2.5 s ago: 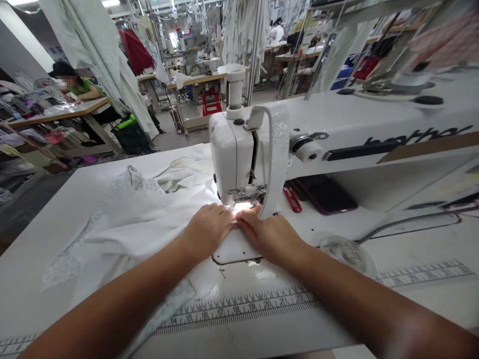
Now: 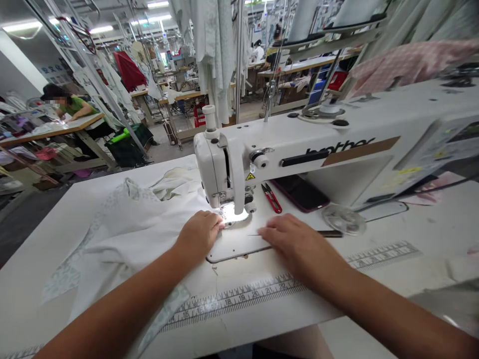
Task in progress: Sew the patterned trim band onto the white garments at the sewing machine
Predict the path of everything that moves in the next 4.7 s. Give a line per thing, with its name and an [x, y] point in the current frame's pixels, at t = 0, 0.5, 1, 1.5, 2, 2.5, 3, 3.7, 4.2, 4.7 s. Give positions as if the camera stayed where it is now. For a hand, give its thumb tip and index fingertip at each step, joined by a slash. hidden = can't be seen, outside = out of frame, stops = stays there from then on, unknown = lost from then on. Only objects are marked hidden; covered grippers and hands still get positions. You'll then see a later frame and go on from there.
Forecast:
white garment with patterned trim: [127, 239] [132, 233] [134, 231] stops
right hand: [287, 235]/[269, 231] [244, 222]/[232, 225] [245, 223]/[229, 222] [245, 223]/[229, 223] [233, 216]/[230, 227] [244, 222]/[230, 223] [243, 222]/[228, 222] [249, 225]/[234, 225] [245, 225]/[234, 229] [237, 220]/[227, 226]

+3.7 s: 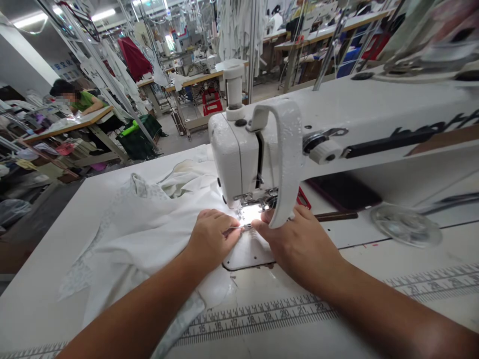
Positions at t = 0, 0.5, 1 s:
right hand: [274, 230]/[255, 228] [269, 230]/[256, 233] [259, 223]/[246, 230]

